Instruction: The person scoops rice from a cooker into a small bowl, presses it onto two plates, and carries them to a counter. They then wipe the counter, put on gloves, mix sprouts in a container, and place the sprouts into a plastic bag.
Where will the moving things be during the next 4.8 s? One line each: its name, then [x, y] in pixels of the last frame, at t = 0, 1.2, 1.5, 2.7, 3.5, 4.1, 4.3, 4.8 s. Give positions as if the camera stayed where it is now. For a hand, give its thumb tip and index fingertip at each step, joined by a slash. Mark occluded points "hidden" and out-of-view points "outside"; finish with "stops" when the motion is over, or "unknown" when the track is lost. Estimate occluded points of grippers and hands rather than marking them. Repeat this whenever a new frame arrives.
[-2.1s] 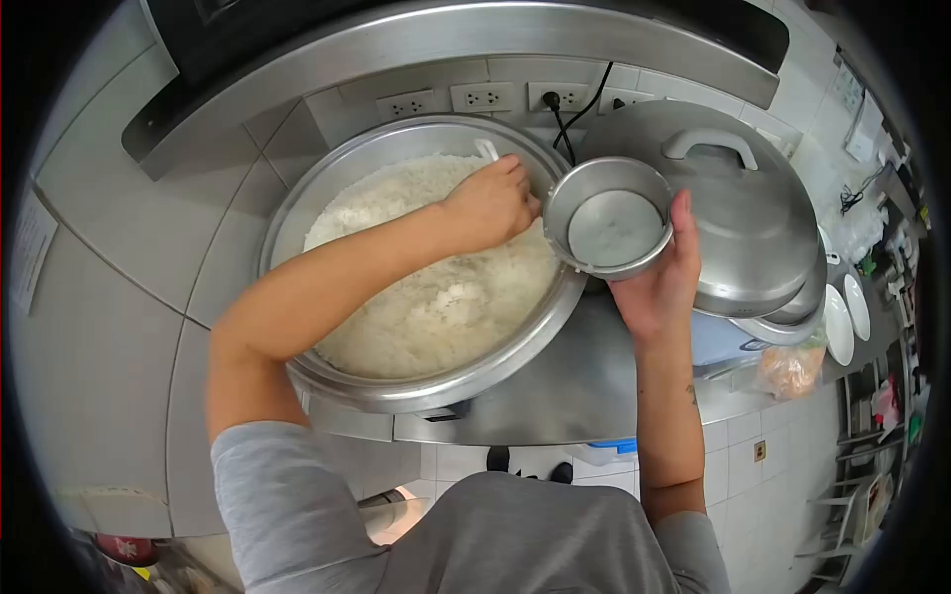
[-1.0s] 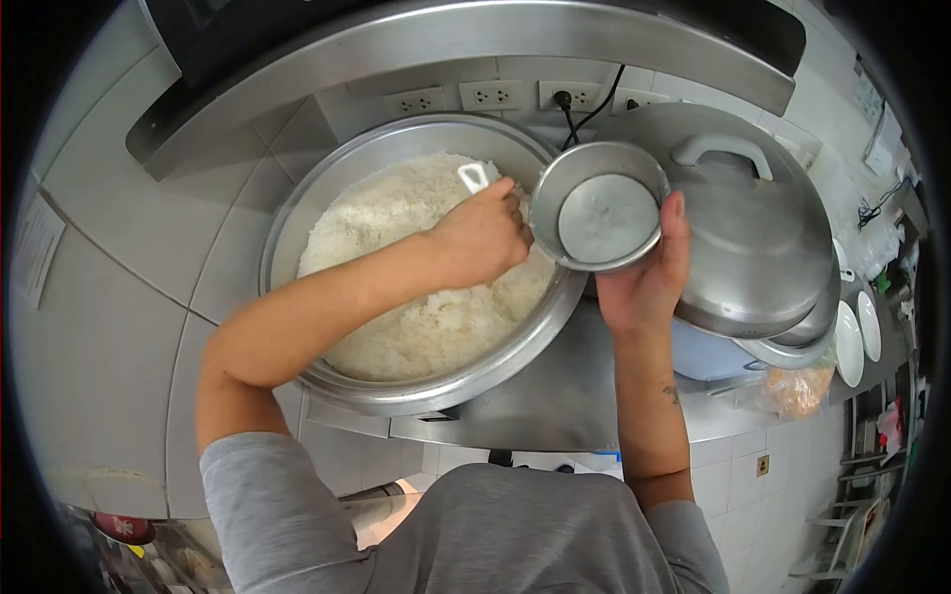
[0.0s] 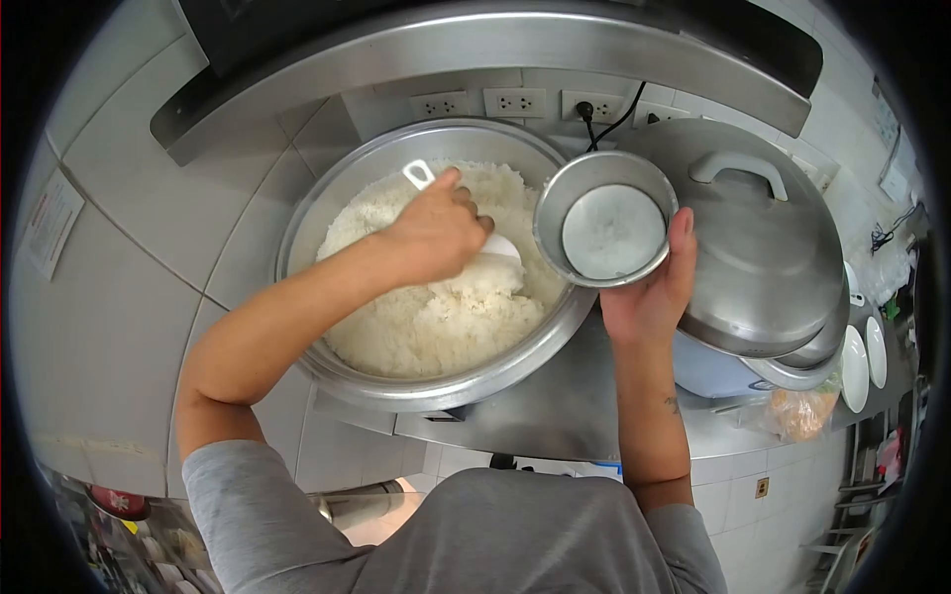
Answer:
white plastic rice paddle: [478, 238] [432, 330] [449, 322] [459, 332] [467, 219] [413, 192] [460, 223] [493, 215]
small metal bowl: [606, 220] [640, 355] [633, 282] [625, 269] [503, 235] [496, 244] [501, 245] [548, 260]
left hand: [450, 231]/[463, 222] [447, 330]/[439, 330] [438, 305]/[431, 317] [463, 320]/[458, 333] [425, 299]/[448, 252] [351, 264]/[400, 206] [371, 261]/[444, 216] [438, 296]/[464, 240]
right hand: [689, 212]/[646, 182] [722, 356]/[681, 319] [711, 272]/[674, 233] [700, 247]/[665, 216] [543, 182]/[512, 175] [553, 182]/[498, 189] [560, 187]/[503, 185] [633, 227]/[580, 201]

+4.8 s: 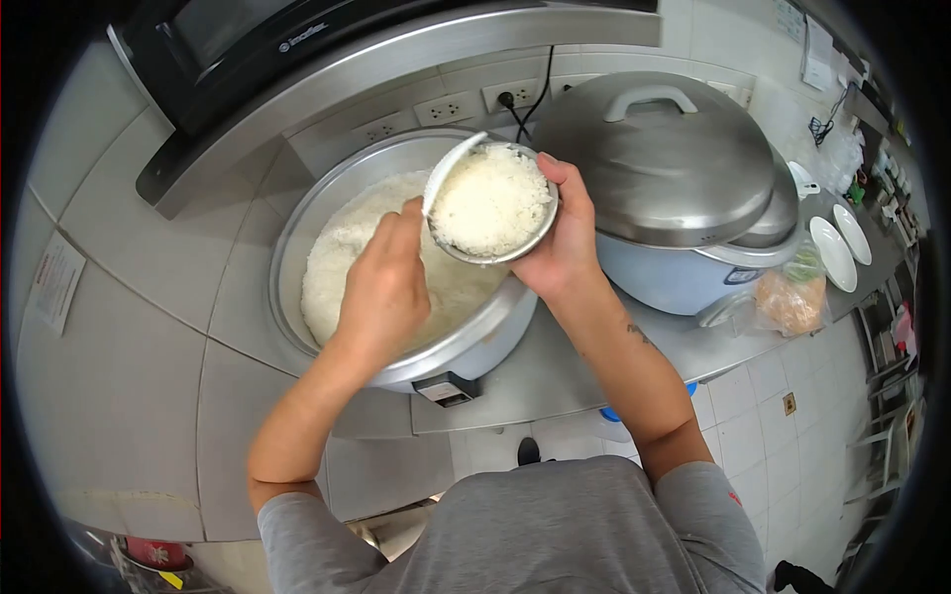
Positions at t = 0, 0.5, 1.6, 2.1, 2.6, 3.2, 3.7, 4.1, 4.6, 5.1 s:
white plastic rice paddle: [438, 178] [799, 355] [857, 253] [844, 252] [840, 235] [839, 237] [847, 247] [848, 231] [834, 245] [833, 243]
small metal bowl: [492, 203] [785, 357] [855, 273] [845, 250] [837, 244] [835, 244] [842, 249] [851, 249] [839, 259] [836, 260]
left hand: [413, 255]/[421, 201] [756, 384]/[796, 350] [851, 264]/[856, 249] [841, 267]/[844, 252] [838, 245]/[840, 233] [839, 254]/[841, 235] [841, 258]/[850, 247] [849, 246]/[847, 228] [836, 256]/[826, 246] [834, 259]/[825, 252]
right hand: [547, 156]/[503, 153] [821, 340]/[793, 326] [868, 265]/[853, 255] [852, 237]/[841, 236] [842, 227]/[832, 228] [842, 229]/[828, 229] [845, 228]/[835, 234] [854, 232]/[842, 234] [848, 274]/[846, 257] [845, 269]/[842, 256]

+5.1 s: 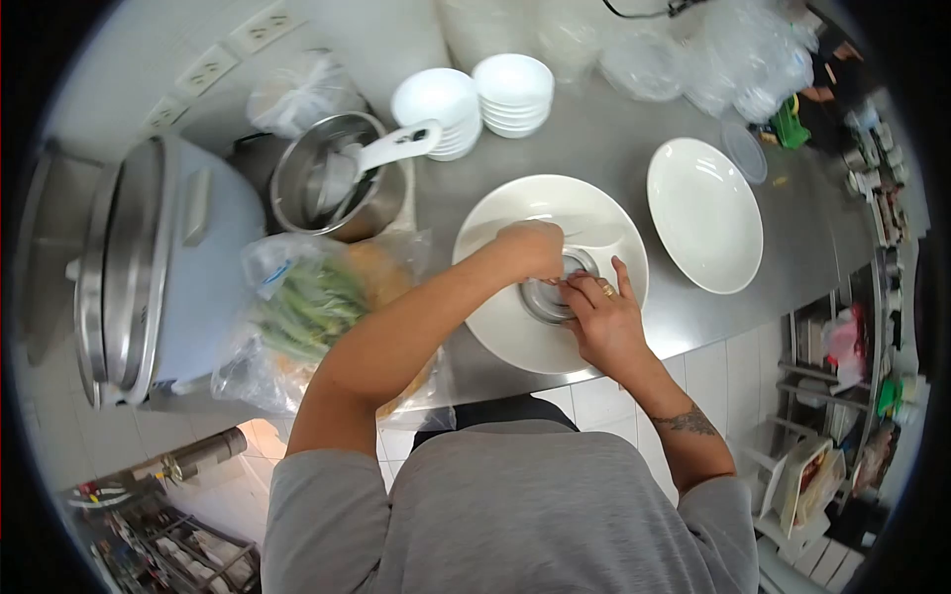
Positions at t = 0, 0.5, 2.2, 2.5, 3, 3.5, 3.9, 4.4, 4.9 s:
white plastic rice paddle: [576, 242] [259, 142] [224, 485] [168, 467] [77, 390] [82, 365] [86, 379] [61, 371] [90, 314]
small metal bowl: [333, 181] [333, 181] [383, 93] [242, 157] [73, 393] [132, 395] stops
left hand: [552, 284]/[538, 259] [266, 180]/[264, 179] [229, 500]/[234, 492] [174, 479]/[180, 478] [83, 403]/[79, 398] [84, 373]/[84, 368] [85, 391]/[85, 385] [73, 372]/[74, 367] [84, 317]/[84, 307]
right hand: [569, 319]/[566, 291] [332, 172]/[340, 161] [389, 91]/[404, 80] [245, 158]/[269, 121] [69, 398]/[71, 379] [122, 382]/[121, 377] [124, 384]/[122, 385] [127, 382]/[127, 383] [129, 382]/[130, 381]

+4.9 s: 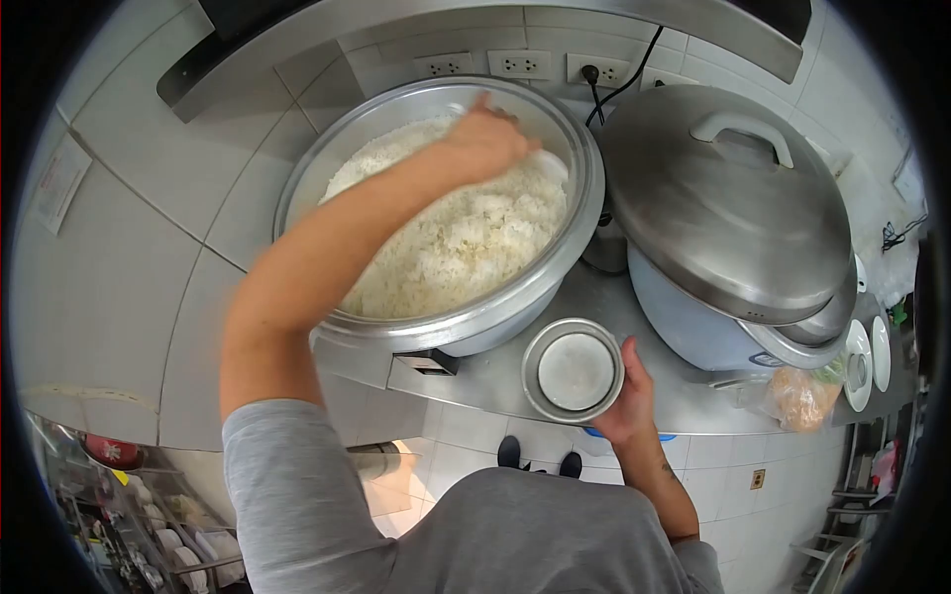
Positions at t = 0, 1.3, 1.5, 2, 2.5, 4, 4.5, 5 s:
white plastic rice paddle: [538, 160] [412, 257] [440, 282] [544, 309] [476, 270] [561, 334] [536, 267] [501, 259]
small metal bowl: [572, 370] [547, 367] [541, 371] [578, 374] [562, 359] [582, 366] [588, 355] [583, 343]
left hand: [501, 149]/[522, 138] [395, 251]/[391, 268] [423, 277]/[415, 299] [474, 359]/[483, 328] [457, 265]/[447, 272] [488, 395]/[550, 337] [454, 323]/[494, 272] [476, 253]/[460, 259]
right hand: [634, 339]/[585, 336] [627, 327]/[559, 318] [623, 325]/[551, 321] [647, 331]/[589, 332] [629, 317]/[578, 314] [640, 313]/[587, 316] [652, 309]/[590, 309] [646, 302]/[589, 301]

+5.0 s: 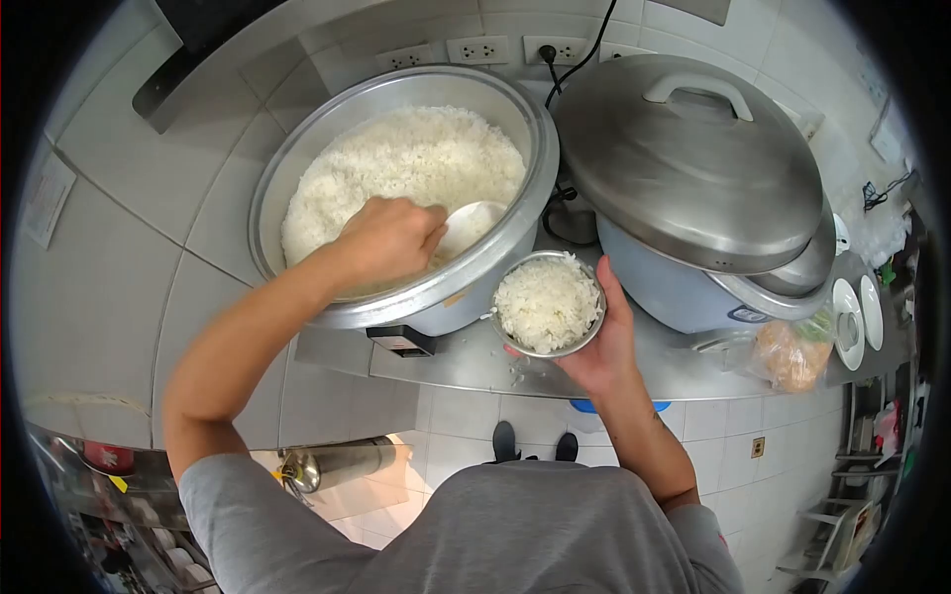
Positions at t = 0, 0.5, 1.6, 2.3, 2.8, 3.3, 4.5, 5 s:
white plastic rice paddle: [461, 230] [376, 224] [524, 254] [563, 280] [565, 306] [599, 322] [434, 253] [397, 254]
small metal bowl: [548, 304] [536, 302] [560, 306] [571, 336] [609, 394] [617, 403] [558, 345] [552, 324]
left hand: [436, 227]/[422, 234] [357, 224]/[354, 243] [469, 321]/[487, 277] [523, 323]/[541, 291] [533, 335]/[544, 305] [567, 328]/[581, 311] [413, 254]/[389, 261] [369, 261]/[350, 279]
right hand: [608, 259]/[550, 263] [600, 252]/[541, 255] [631, 256]/[571, 251] [615, 285]/[570, 293] [645, 353]/[604, 361] [658, 364]/[616, 369] [605, 302]/[559, 307] [607, 277]/[552, 280]

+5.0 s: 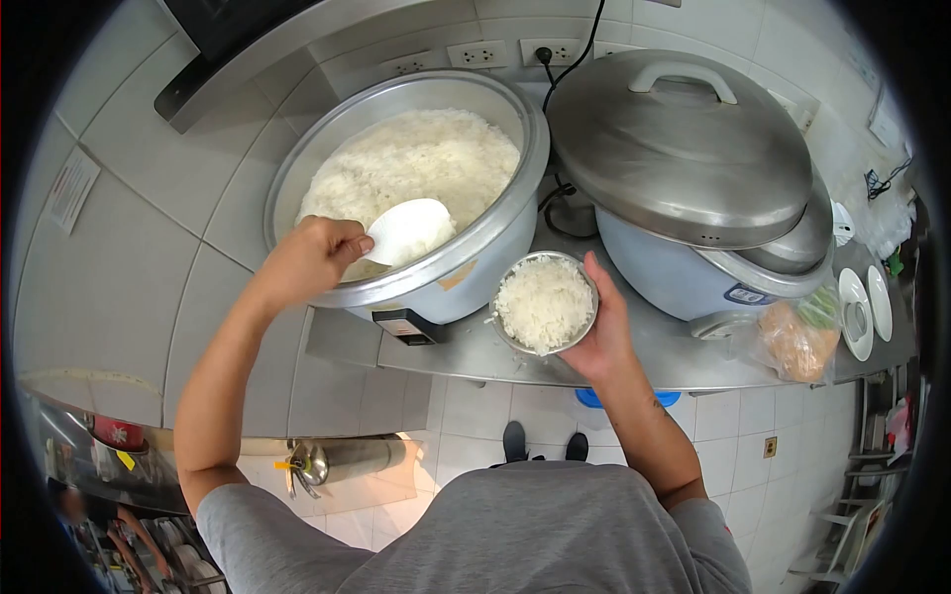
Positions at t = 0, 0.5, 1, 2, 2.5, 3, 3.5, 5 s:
white plastic rice paddle: [395, 236] [545, 273] [570, 192] [441, 44] [368, 78] [458, 100] [794, 447] [895, 308]
small metal bowl: [544, 303] [556, 289] [606, 324] [643, 361] [575, 356] [639, 374] [784, 452] [887, 317]
steel rice cooker lid with handle: [679, 147] [679, 147] [679, 147] [483, 153] [413, 168] [403, 155] stops
left hand: [370, 242]/[353, 260] [476, 335]/[502, 281] [544, 266]/[556, 200] [427, 77]/[416, 69] [348, 114]/[339, 105] [424, 143]/[426, 112] [756, 447]/[794, 451] [890, 317]/[893, 297]
right hand: [596, 256]/[543, 262] [614, 248]/[560, 245] [657, 286]/[616, 282] [696, 339]/[651, 327] [631, 328]/[579, 319] [695, 357]/[649, 335] [815, 438]/[797, 422] [897, 314]/[888, 303]

